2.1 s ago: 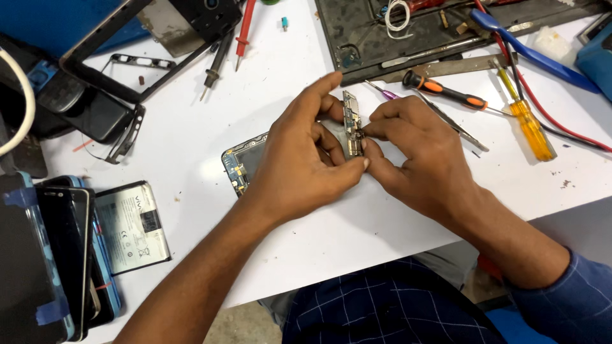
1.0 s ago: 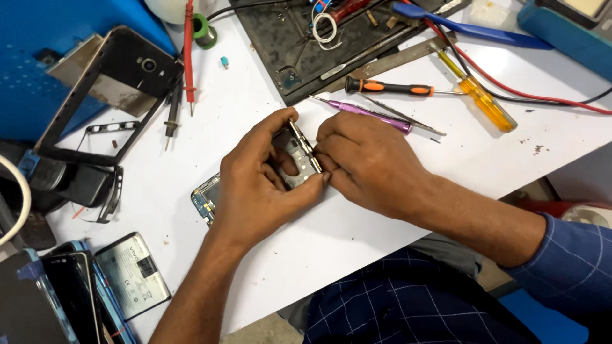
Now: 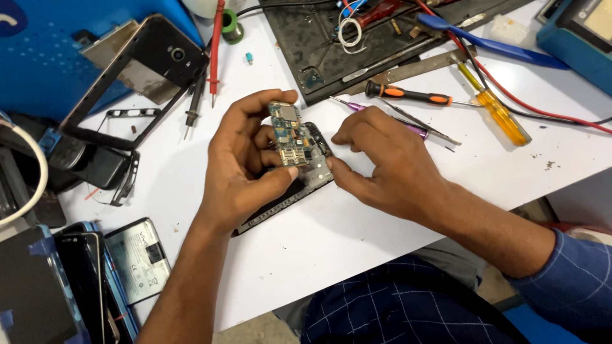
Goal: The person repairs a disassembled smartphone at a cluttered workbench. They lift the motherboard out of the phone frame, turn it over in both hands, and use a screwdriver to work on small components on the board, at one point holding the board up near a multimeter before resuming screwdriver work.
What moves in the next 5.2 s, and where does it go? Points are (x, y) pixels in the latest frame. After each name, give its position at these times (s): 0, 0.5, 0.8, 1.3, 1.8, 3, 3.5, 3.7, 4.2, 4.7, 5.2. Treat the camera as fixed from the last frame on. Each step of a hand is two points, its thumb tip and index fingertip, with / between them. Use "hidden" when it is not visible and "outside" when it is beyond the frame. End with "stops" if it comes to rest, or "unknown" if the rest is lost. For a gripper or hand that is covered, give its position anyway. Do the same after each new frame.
blue phone motherboard: (288, 135) (107, 144) outside outside outside outside outside outside outside outside outside
left hand: (290, 170)/(279, 96) (103, 184)/(100, 103) outside outside outside outside outside outside outside outside outside
right hand: (334, 165)/(340, 143) (193, 154)/(184, 135) (95, 168)/(89, 151) (46, 160)/(76, 161) outside (4, 144)/outside outside outside outside outside outside

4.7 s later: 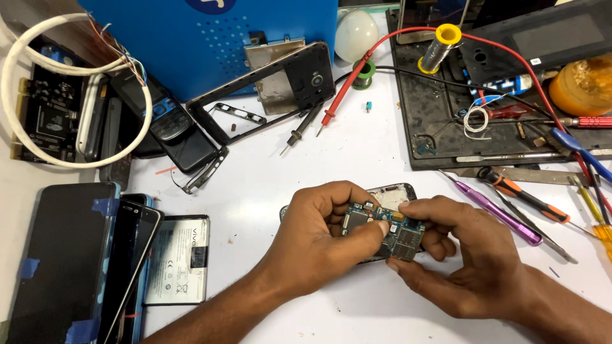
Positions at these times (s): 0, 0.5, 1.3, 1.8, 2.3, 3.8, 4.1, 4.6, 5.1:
blue phone motherboard: (384, 230) (385, 225) (391, 214) (403, 202) (405, 208) (423, 216) (429, 214) (439, 218) (446, 216)
left hand: (378, 231)/(380, 219) (390, 233)/(389, 216) (367, 211)/(377, 192) (376, 242)/(378, 169) (380, 246)/(378, 177) (394, 252)/(395, 188) (396, 244)/(400, 186) (408, 237)/(417, 185) (414, 240)/(419, 180)
right hand: (398, 264)/(409, 207) (400, 259)/(411, 204) (400, 250)/(418, 189) (419, 244)/(432, 173) (425, 245)/(428, 173) (478, 192)/(435, 223) (496, 195)/(441, 221) (497, 216)/(484, 247) (499, 209)/(467, 234)

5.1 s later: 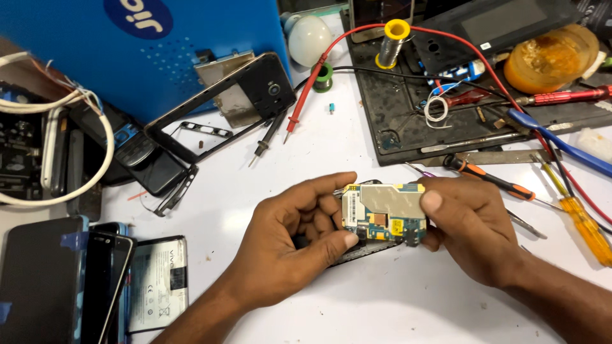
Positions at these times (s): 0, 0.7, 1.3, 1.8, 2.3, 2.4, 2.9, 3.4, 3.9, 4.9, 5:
blue phone motherboard: (383, 213) (389, 208) (390, 204) (392, 204) (391, 199) (390, 200) (388, 200) (390, 198) stops
left hand: (350, 243)/(352, 182) (351, 245)/(354, 180) (345, 225)/(354, 174) (348, 224)/(357, 175) (360, 242)/(358, 172) (360, 240)/(358, 171) (357, 236)/(357, 172) (360, 235)/(358, 170) stops
right hand: (433, 199)/(411, 226) (438, 185)/(422, 218) (438, 179)/(417, 210) (439, 176)/(416, 206) (438, 175)/(421, 210) (437, 178)/(421, 212) (436, 177)/(420, 212) (436, 175)/(417, 206) (436, 170)/(420, 203) stops

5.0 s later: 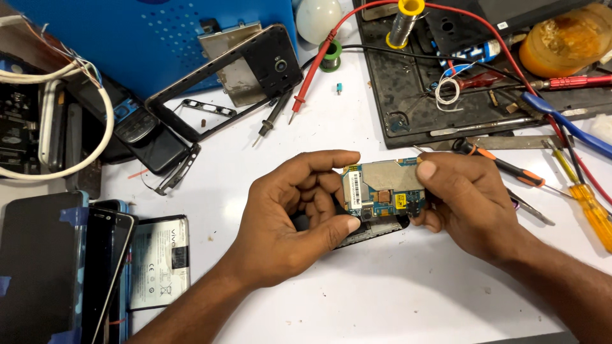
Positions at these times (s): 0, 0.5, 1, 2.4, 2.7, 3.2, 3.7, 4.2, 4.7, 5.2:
blue phone motherboard: (383, 189) (378, 187) (368, 186) (383, 180) (381, 178) (416, 143) (392, 207) (369, 219) (366, 220) (372, 216)
opened phone chassis with grey plate: (363, 232) (363, 232) (363, 232) (363, 232) (363, 232) (345, 221) (300, 204) (271, 200) (267, 185) (267, 185)
left hand: (353, 226)/(353, 161) (351, 218)/(349, 160) (344, 203)/(342, 157) (337, 193)/(347, 186) (346, 199)/(352, 186) (358, 264)/(340, 171) (319, 234)/(271, 152) (342, 254)/(339, 194) (345, 247)/(343, 195) (354, 249)/(334, 202)
right hand: (430, 167)/(413, 198) (418, 168)/(391, 159) (406, 212)/(380, 176) (432, 147)/(390, 204) (423, 150)/(397, 181) (472, 128)/(436, 157) (420, 179)/(419, 210) (394, 199)/(388, 192) (387, 194)/(388, 189) (389, 185)/(390, 184)

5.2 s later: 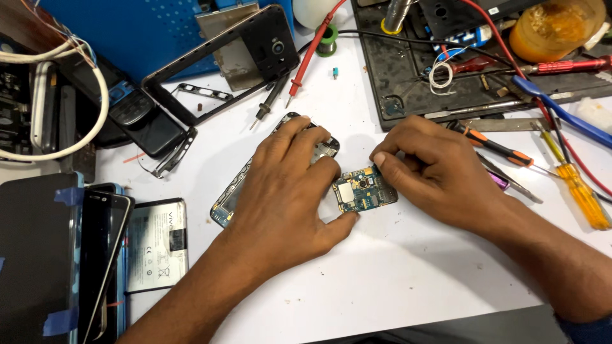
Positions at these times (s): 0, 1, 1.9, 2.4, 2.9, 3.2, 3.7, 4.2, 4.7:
blue phone motherboard: (364, 189) (394, 185) (409, 179) (420, 176) (421, 176) (423, 175) (422, 178) (423, 180) (423, 170)
orange and black screwdriver: (493, 146) (493, 146) (493, 146) (493, 146) (493, 146) (493, 146) (545, 125) outside outside
purple screwdriver: (497, 180) (497, 180) (497, 180) (497, 180) (497, 180) (497, 180) (497, 180) (496, 196) (541, 117)
left hand: (348, 219)/(329, 178) (379, 222)/(361, 168) (391, 206)/(376, 167) (397, 184)/(384, 154) (398, 184)/(384, 156) (403, 195)/(391, 153) (404, 207)/(388, 161) (406, 214)/(391, 166) (404, 206)/(393, 160)
right hand: (380, 161)/(380, 161) (423, 149)/(447, 150) (453, 147)/(449, 136) (491, 64)/(503, 50) (544, 75)/(549, 59) (509, 143)/(516, 126) (587, 134)/(586, 119) outside outside

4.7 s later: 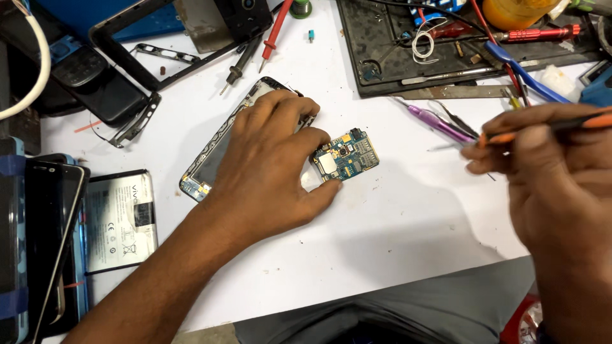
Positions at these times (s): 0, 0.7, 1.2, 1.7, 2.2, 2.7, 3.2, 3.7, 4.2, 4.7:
blue phone motherboard: (345, 156) (336, 147) (352, 122) (349, 140) (347, 158) (343, 174) (350, 133) (355, 124) (392, 131) (413, 98)
orange and black screwdriver: (559, 125) (469, 103) (464, 148) (456, 169) (477, 194) (466, 197) (474, 156) (487, 152) (580, 183) (569, 195)
left hand: (331, 187)/(321, 148) (330, 171)/(341, 73) (348, 149)/(370, 55) (343, 158)/(368, 74) (336, 170)/(352, 116) (334, 189)/(359, 112) (340, 161)/(370, 60) (347, 154)/(379, 46) (378, 150)/(446, 42) (406, 142)/(463, 4)
right hand: (524, 128)/(509, 122) (415, 113)/(416, 101) (417, 164)/(411, 149) (419, 180)/(411, 161) (439, 202)/(427, 192) (425, 206)/(410, 187) (414, 173)/(411, 150) (419, 166)/(416, 144) (485, 165)/(480, 145) (488, 172)/(490, 146)

